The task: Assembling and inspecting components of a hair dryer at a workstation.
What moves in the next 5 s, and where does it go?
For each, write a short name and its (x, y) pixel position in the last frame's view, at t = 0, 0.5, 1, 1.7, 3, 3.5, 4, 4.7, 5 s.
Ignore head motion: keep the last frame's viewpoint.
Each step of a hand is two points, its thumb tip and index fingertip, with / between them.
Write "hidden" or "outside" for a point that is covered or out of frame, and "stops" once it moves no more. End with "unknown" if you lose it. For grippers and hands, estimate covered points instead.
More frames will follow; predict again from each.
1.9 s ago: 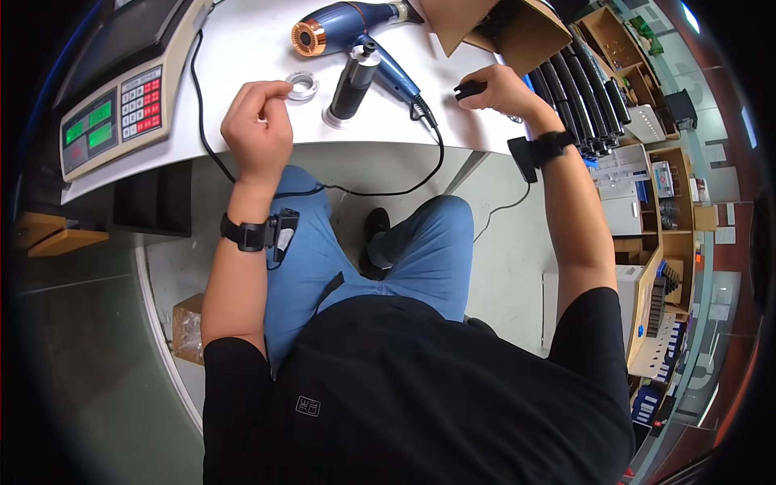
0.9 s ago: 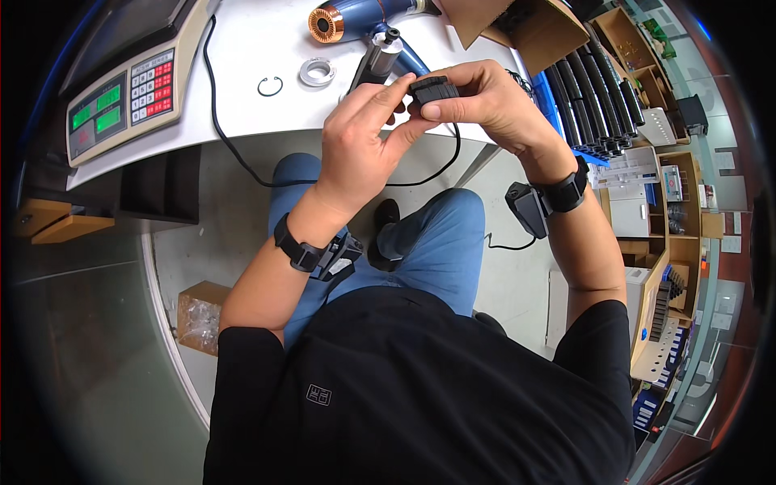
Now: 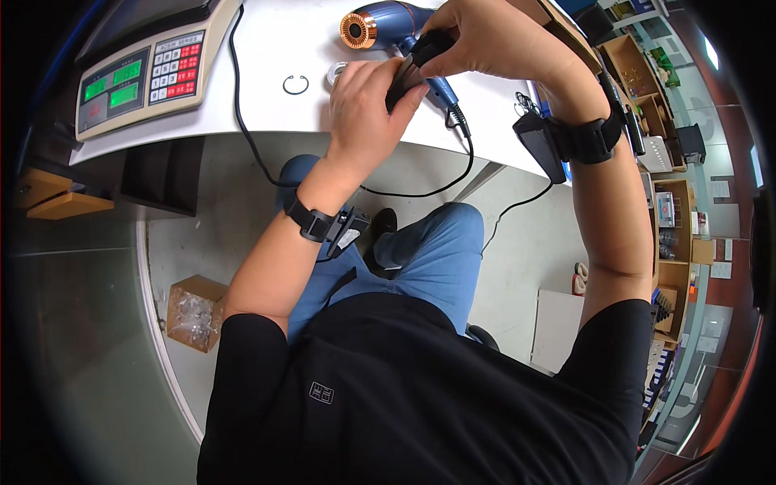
black cylinder on metal spindle: (403, 82) (400, 83) (402, 81) (402, 87) outside stops
stack of black rings: (432, 47) (426, 55) (419, 60) hidden hidden hidden hidden hidden hidden
left hand: (425, 91)/(402, 65) (425, 89)/(403, 62) (420, 93)/(404, 61) (356, 115)/(364, 88) outside unknown
right hand: (437, 67)/(447, 43) (433, 75)/(442, 51) (426, 94)/(442, 64) (481, 96)/(488, 102) (477, 114)/(476, 119) stops

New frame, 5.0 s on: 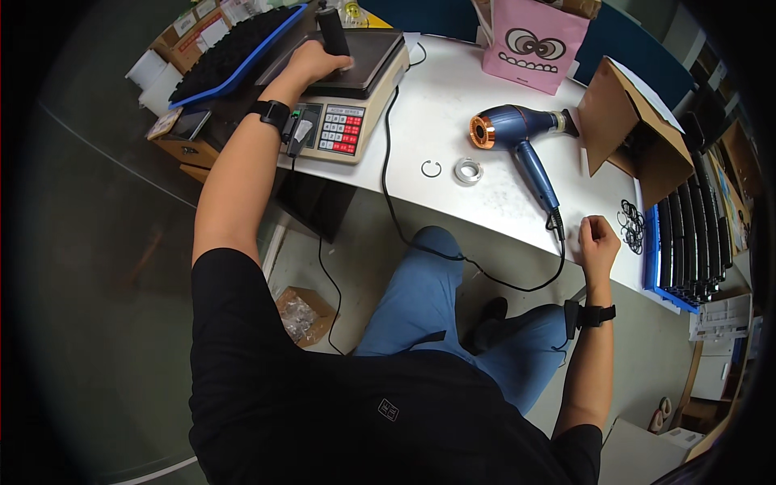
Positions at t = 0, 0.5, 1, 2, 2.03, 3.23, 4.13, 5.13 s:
black cylinder on metal spindle: (332, 35) (403, 39) (516, 181) (326, 33) (327, 32) (325, 38) (325, 38) (348, 30)
left hand: (350, 63)/(330, 59) (426, 91)/(407, 82) (506, 204)/(498, 192) (342, 60)/(328, 54) (343, 60)/(329, 55) (453, 253)/(449, 251) (311, 82)/(310, 80) (372, 60)/(357, 55)

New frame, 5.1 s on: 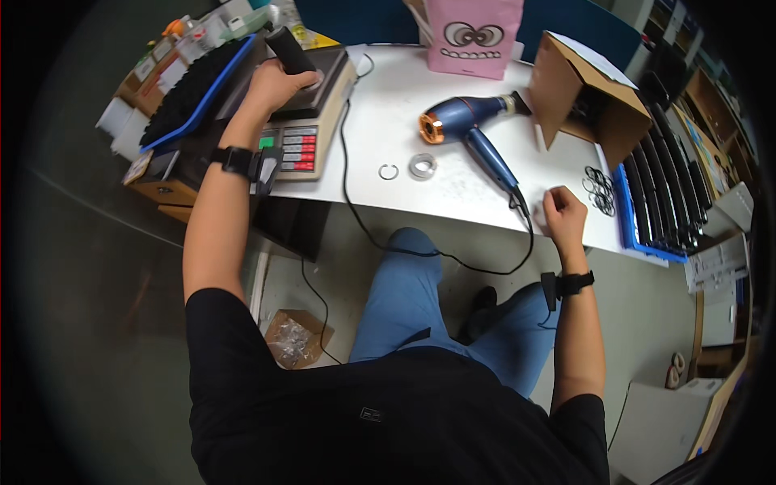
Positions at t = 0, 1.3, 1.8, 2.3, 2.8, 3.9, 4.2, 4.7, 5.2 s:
black cylinder on metal spindle: (292, 55) (488, 181) stops
thin black ring: hidden hidden (505, 158) (518, 150) (558, 174) hidden hidden hidden hidden
left hand: (319, 79)/(305, 76) (486, 208)/(477, 189) (487, 207)/(477, 187) (485, 207)/(476, 187) (481, 206)/(470, 188) (451, 169)/(449, 153) (450, 40)/(443, 43) outside outside
right hand: (546, 193)/(549, 196) (501, 176)/(509, 154) (502, 174)/(510, 151) (520, 162)/(520, 151) (562, 188)/(563, 176) (536, 196)/(540, 201) stops

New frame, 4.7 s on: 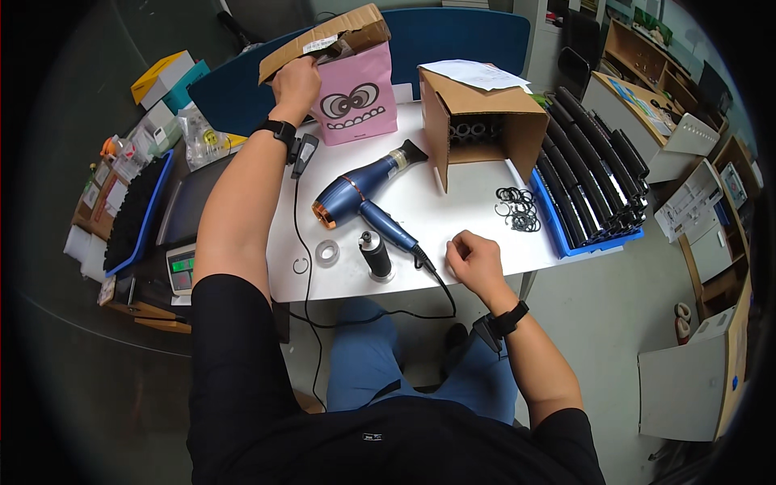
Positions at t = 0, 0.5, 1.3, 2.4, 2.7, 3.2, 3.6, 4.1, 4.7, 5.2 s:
clear plastic sleeve: hidden hidden (275, 81) (395, 317) (405, 332) (410, 351) (420, 343) (410, 332) (385, 275) (353, 242)
left hand: (316, 64)/(314, 65) (309, 62)/(300, 67) (260, 71)/(262, 68) (378, 319)/(380, 311) (396, 336)/(396, 326) (395, 338)/(401, 341) (399, 340)/(405, 324) (392, 335)/(396, 329) (361, 287)/(373, 275) (320, 234)/(333, 221)
right hand: (450, 246)/(455, 250) (448, 247)/(454, 249) (451, 243)/(456, 248) (413, 329)/(416, 310) (418, 349)/(413, 333) (448, 350)/(433, 354) (439, 346)/(430, 346) (435, 340)/(424, 332) (405, 292)/(405, 276) (357, 226)/(401, 204)

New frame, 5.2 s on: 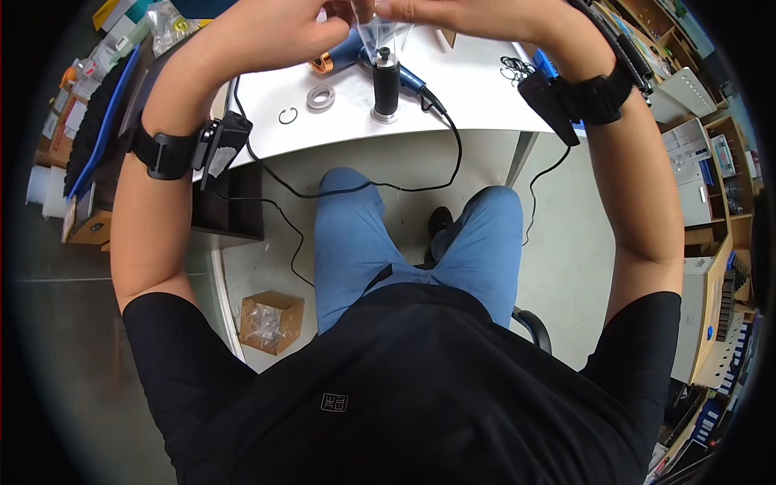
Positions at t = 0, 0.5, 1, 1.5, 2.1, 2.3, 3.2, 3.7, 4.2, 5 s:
black cylinder on metal spindle: (386, 86) (386, 86) (386, 86) (386, 86) (386, 86) (388, 87) (379, 86) (373, 91) (372, 89) (364, 87)
clear plastic sleeve: (383, 36) (364, 53) (388, 44) (393, 56) (393, 89) (394, 89) (377, 89) (365, 95) (361, 95) (346, 91)
silver metal collar: (320, 97) (320, 97) (320, 97) hidden hidden hidden (333, 74) (359, 46) (372, 56) (338, 67)
left hand: (348, 21)/(362, 15) (331, 54)/(332, 51) (360, 18)/(372, 3) (376, 57)/(383, 55) (372, 91)/(377, 83) (346, 88)/(350, 77) (325, 87)/(324, 87) (346, 57)/(344, 54) (365, 70)/(355, 38) (373, 100)/(352, 89)
right hand: (396, 12)/(438, 10) (379, 38)/(372, 16) (401, 82)/(410, 80) (403, 83)/(409, 80) (401, 115)/(406, 117) (403, 124)/(407, 111) (381, 129)/(387, 102) (370, 131)/(386, 107) (368, 132)/(381, 108) (365, 132)/(375, 114)

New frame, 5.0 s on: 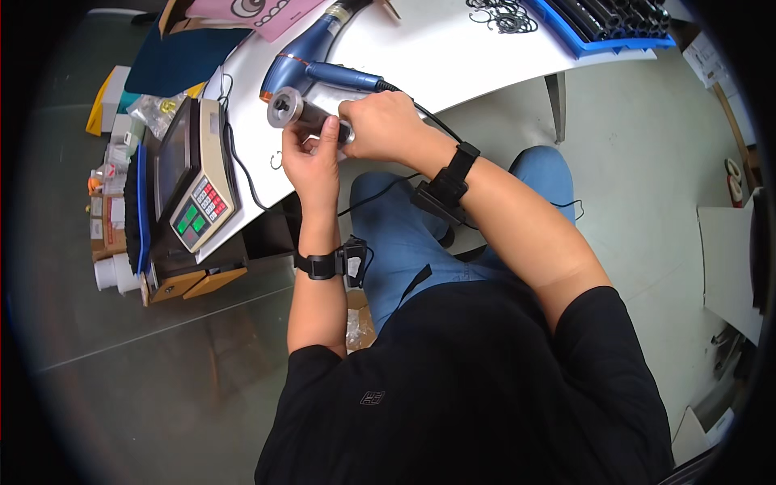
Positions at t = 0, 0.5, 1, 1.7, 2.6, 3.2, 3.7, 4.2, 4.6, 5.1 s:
silver metal collar: (285, 107) (283, 108) (282, 109) (282, 99) (272, 103) (268, 102) (269, 102) (273, 100) stops
blue hair dryer: (301, 63) (301, 63) (301, 63) (301, 63) (301, 63) (298, 58) outside (542, 51) (500, 64) (470, 55)
left hand: (337, 119)/(317, 115) (331, 111)/(316, 111) (321, 107)/(309, 107) (316, 136)/(305, 123) (294, 95)/(295, 72) (303, 94)/(302, 72) (302, 94)/(300, 73) (301, 96)/(300, 72) (296, 95)/(301, 72) (292, 96)/(300, 71)
right hand: (351, 148)/(355, 124) (337, 141)/(348, 121) (341, 129)/(349, 118) (348, 140)/(343, 118) (362, 90)/(355, 67) (337, 74)/(343, 59) (426, 14)/(417, 9) (578, 108)/(551, 103) (557, 105)/(542, 133) (535, 85)/(520, 120)

